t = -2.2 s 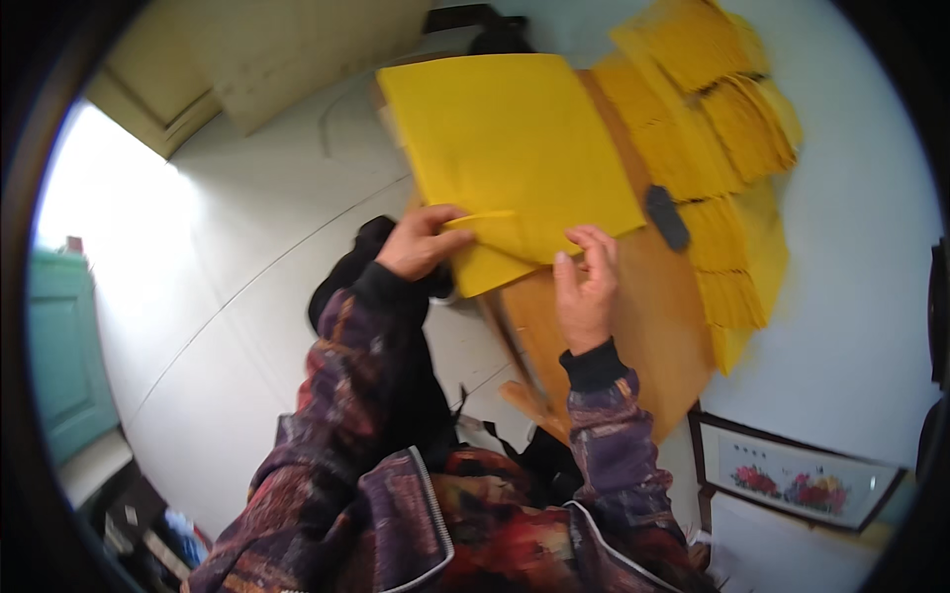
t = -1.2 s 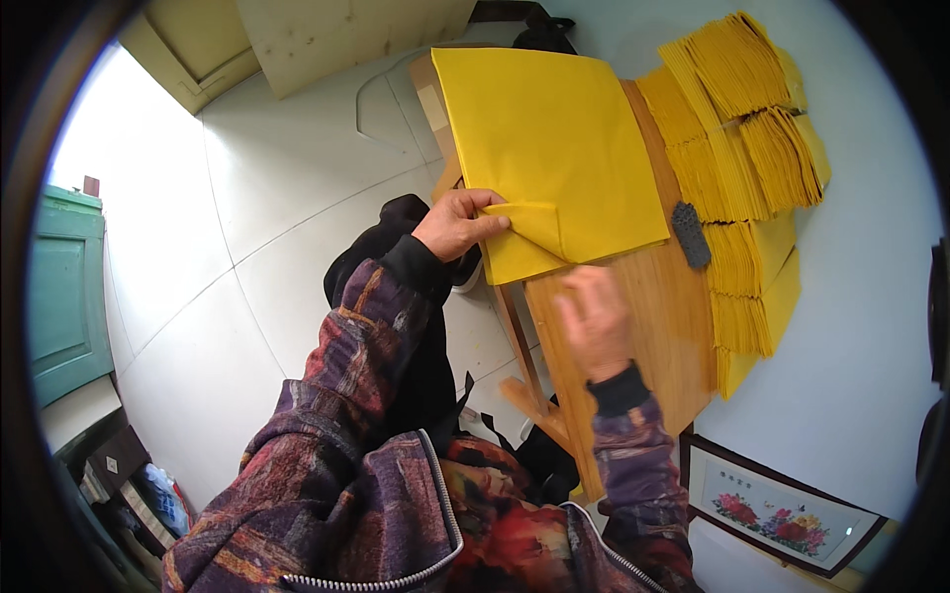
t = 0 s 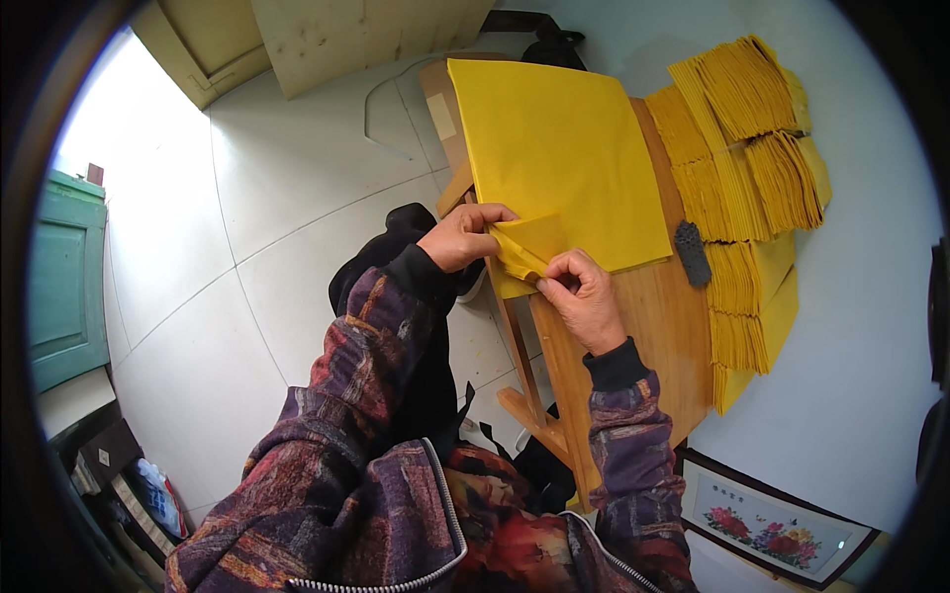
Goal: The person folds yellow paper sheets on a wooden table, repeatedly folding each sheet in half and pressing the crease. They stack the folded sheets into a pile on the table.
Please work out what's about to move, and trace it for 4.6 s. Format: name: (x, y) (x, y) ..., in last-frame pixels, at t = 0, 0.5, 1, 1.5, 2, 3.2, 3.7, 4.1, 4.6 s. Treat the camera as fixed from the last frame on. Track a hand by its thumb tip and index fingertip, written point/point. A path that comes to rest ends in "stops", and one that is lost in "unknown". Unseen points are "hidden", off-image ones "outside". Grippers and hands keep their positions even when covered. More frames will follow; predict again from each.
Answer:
right hand: (541, 283)/(552, 278) (541, 282)/(546, 265) (537, 280)/(545, 273) (540, 279)/(545, 263) (537, 276)/(549, 269) (546, 266)/(554, 264) (541, 265)/(552, 264) (539, 262)/(551, 258) (534, 265)/(559, 261)

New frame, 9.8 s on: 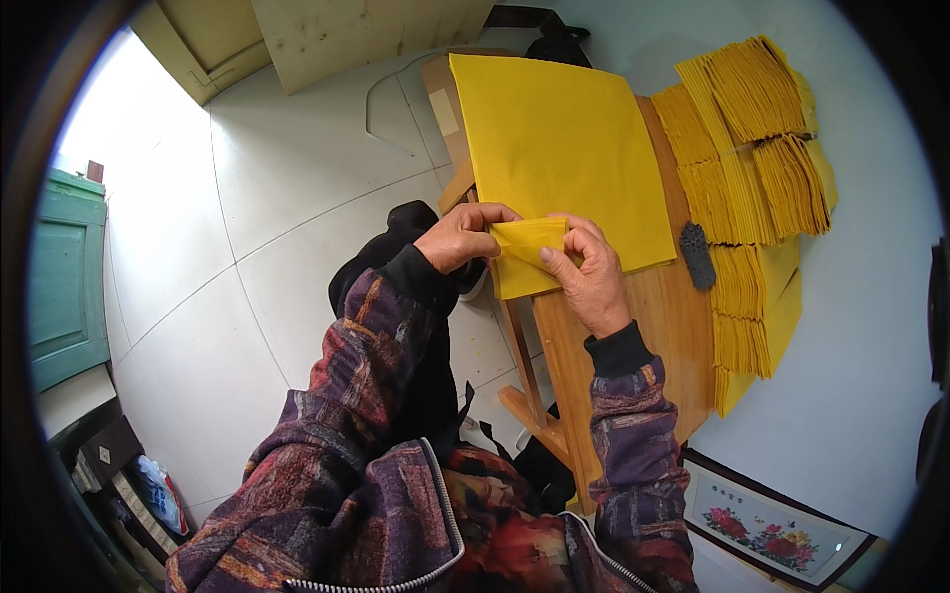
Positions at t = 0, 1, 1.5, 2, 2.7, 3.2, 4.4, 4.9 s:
left hand: (491, 254)/(520, 236) (494, 251)/(522, 233) (494, 250)/(522, 233) (491, 254)/(520, 236) (490, 255)/(520, 236) (502, 253)/(525, 234) (512, 236)/(523, 230) (512, 233)/(518, 233)
right hand: (542, 252)/(564, 259) (541, 256)/(563, 260) (539, 259)/(563, 260) (539, 257)/(562, 259) (539, 257)/(564, 258) (564, 223)/(571, 233) (583, 278)/(589, 269) (557, 259)/(562, 257)

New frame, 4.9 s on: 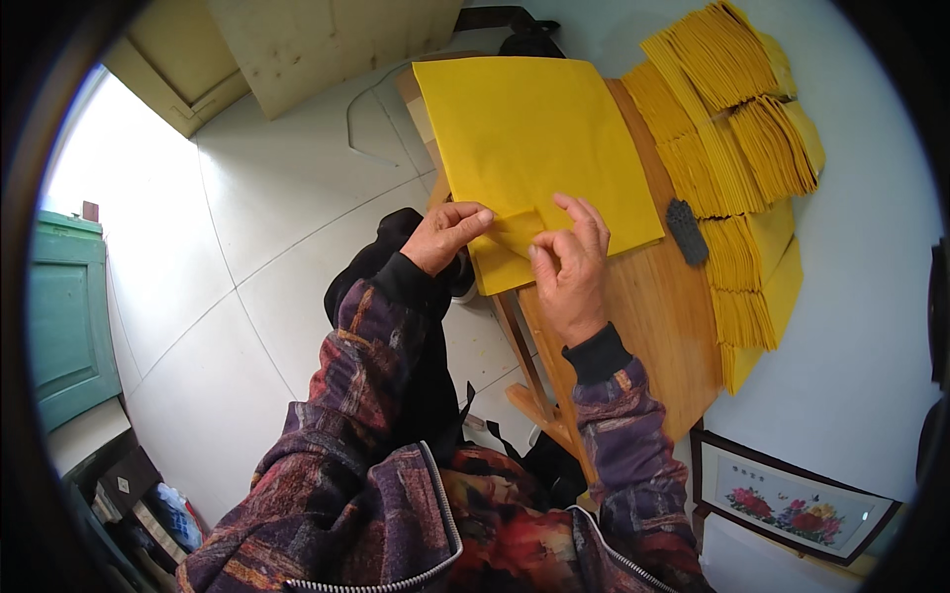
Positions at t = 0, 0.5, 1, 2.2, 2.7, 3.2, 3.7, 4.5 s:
right hand: (537, 248)/(542, 246) (602, 248)/(608, 242) (669, 253)/(685, 245) (534, 276)/(539, 271) (535, 266)/(545, 267) (541, 229)/(550, 238) (522, 286)/(525, 275) (529, 269)/(539, 267)

